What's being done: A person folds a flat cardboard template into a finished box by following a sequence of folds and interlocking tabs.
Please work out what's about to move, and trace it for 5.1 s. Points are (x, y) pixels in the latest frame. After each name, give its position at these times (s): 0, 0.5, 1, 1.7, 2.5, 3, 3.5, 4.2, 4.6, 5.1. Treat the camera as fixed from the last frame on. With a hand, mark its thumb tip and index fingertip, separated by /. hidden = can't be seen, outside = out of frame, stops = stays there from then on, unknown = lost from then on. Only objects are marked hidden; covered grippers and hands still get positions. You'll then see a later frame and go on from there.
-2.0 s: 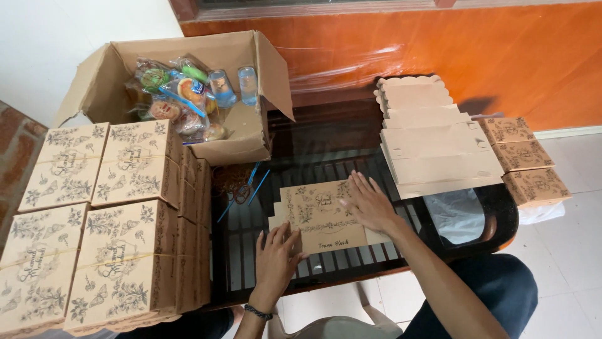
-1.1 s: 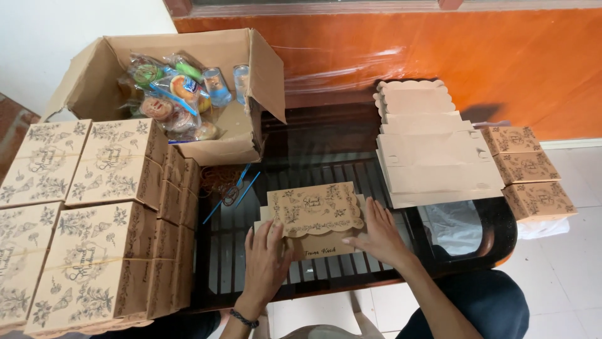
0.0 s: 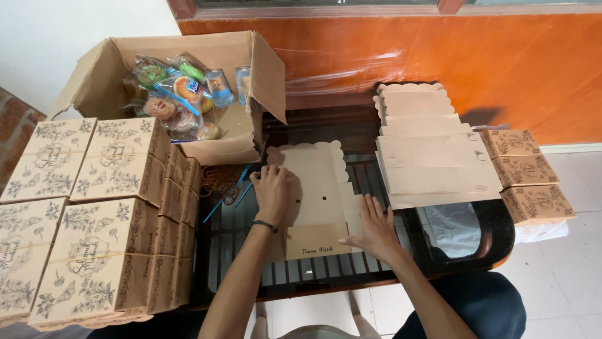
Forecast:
left hand: (288, 180)/(284, 175) (319, 215)/(304, 208) (319, 244)/(321, 238) (313, 255)/(325, 240) (364, 271)/(340, 267) (345, 239)/(337, 254) (339, 237)/(337, 245) (339, 232)/(339, 242) stops
right hand: (337, 242)/(362, 200) (337, 240)/(362, 198) (365, 226)/(377, 206) (362, 226)/(368, 217) (360, 224)/(377, 239) (359, 237)/(364, 249) (350, 235)/(355, 244) stops

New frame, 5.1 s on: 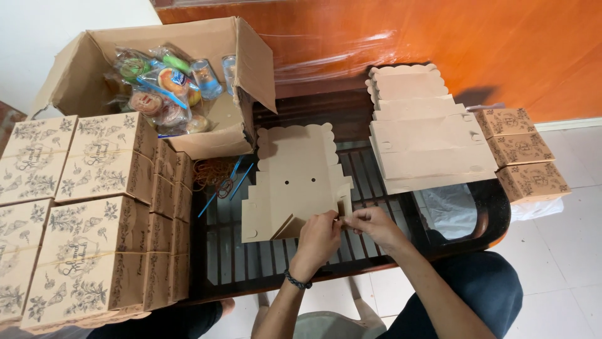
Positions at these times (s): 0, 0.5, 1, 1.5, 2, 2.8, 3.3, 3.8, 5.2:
scalloped kraft cardboard box template: (298, 184) (300, 185) (300, 186) (300, 186) (300, 185) (302, 184) (303, 183) (304, 184) (312, 189)
left hand: (336, 221)/(337, 226) (341, 224)/(339, 215) (344, 222)/(343, 215) (344, 222)/(342, 221) (343, 221)/(344, 220) (342, 219)/(343, 218) (338, 221)/(341, 218) (337, 224)/(338, 224) (270, 234)/(252, 230)
right hand: (345, 219)/(348, 229) (348, 214)/(344, 217) (353, 211)/(353, 191) (353, 211)/(347, 197) (354, 209)/(349, 219) (350, 209)/(350, 223) (343, 213)/(349, 216) (349, 212)/(351, 216) (293, 240)/(302, 237)

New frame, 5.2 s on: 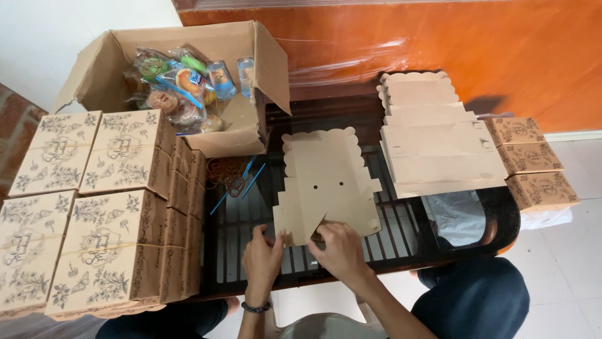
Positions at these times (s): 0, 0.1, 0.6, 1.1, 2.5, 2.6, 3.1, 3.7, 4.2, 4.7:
left hand: (284, 231)/(266, 227) (287, 231)/(276, 231) (305, 231)/(310, 239) (310, 233)/(314, 239) (311, 233)/(314, 243) (312, 235)/(314, 243) (320, 239)/(320, 246) (323, 238)/(313, 250) (313, 239)/(312, 245) (316, 235)/(307, 256)
right hand: (308, 238)/(316, 236) (314, 238)/(322, 239) (317, 237)/(325, 232) (312, 240)/(318, 235) (314, 240)/(312, 233) (313, 241)/(311, 233) (324, 238)/(322, 245) (328, 242)/(324, 246) (320, 240)/(327, 246) (323, 235)/(319, 225)

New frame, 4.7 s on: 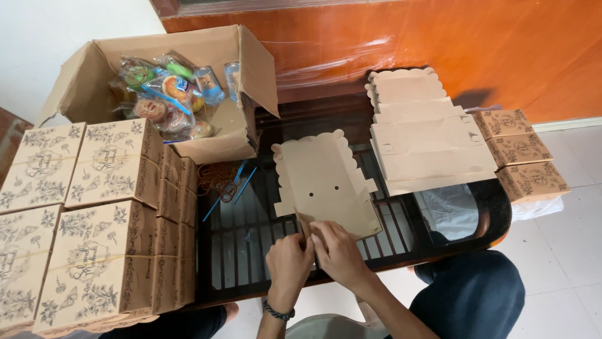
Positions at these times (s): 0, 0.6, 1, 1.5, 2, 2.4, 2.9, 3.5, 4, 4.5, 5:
left hand: (309, 237)/(301, 258) (303, 236)/(292, 255) (297, 232)/(292, 253) (307, 244)/(300, 258) (304, 245)/(299, 257) (302, 242)/(297, 259) (293, 244)/(289, 257) (271, 199)/(262, 206) (279, 187)/(290, 195) (302, 198)/(269, 176) (297, 193)/(283, 185)
right hand: (315, 237)/(311, 226) (356, 214)/(373, 196) (359, 213)/(368, 195) (312, 248)/(313, 252) (309, 241)/(313, 251) (310, 238)/(314, 245) (339, 220)/(357, 191) (344, 225)/(371, 196) (356, 221)/(380, 193) (356, 223)/(357, 194) (356, 231)/(346, 199)

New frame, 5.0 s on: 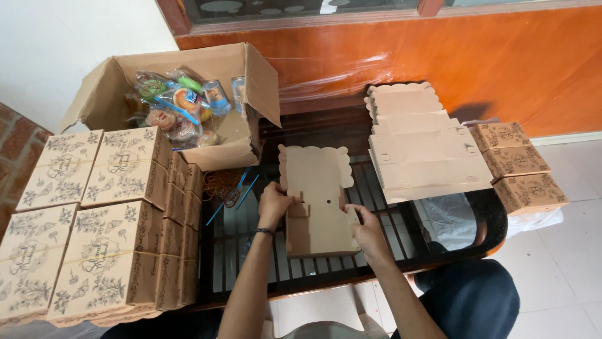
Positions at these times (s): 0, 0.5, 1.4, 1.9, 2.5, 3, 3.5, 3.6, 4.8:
scalloped kraft cardboard box template: (318, 202) (318, 203) (320, 224) (317, 216) (316, 219) (314, 214) (311, 214) stops
left hand: (298, 200)/(284, 192) (296, 197)/(295, 182) (291, 207)/(300, 204) (295, 185)/(295, 205) (288, 202)/(272, 194) (280, 189)/(265, 170) (351, 209)/(337, 229) (348, 209)/(339, 225) (337, 212)/(338, 214)
right hand: (353, 237)/(344, 206) (353, 236)/(347, 205) (355, 229)/(354, 205) (355, 231)/(353, 206) (353, 230)/(348, 203) (348, 234)/(343, 200) (347, 225)/(342, 212) (345, 221)/(340, 208) (355, 213)/(347, 221)

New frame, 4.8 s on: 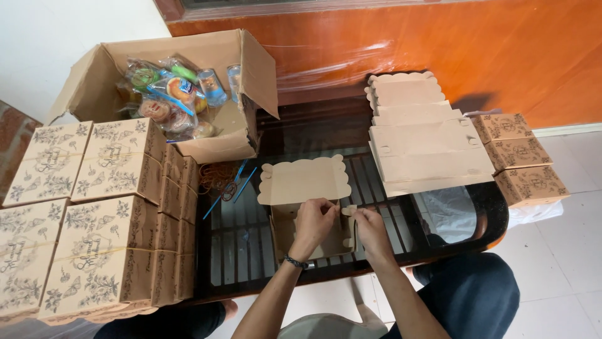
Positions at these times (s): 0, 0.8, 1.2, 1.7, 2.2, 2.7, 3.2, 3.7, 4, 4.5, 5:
left hand: (336, 208)/(337, 210) (340, 210)/(342, 215) (333, 206)/(339, 215) (339, 213)/(340, 210) (338, 214)/(340, 215) (339, 214)/(339, 214) (342, 215)/(342, 216) (334, 216)/(338, 216) (335, 216)/(340, 215) (334, 222)/(333, 219) (275, 221)/(266, 209)
right hand: (355, 209)/(347, 216) (354, 208)/(348, 213) (352, 209)/(346, 213) (352, 209)/(346, 215) (350, 209)/(344, 217) (353, 212)/(346, 217) (350, 213)/(344, 216) (339, 216)/(346, 218) (342, 213)/(347, 218) (346, 211)/(350, 221) (332, 205)/(336, 195)

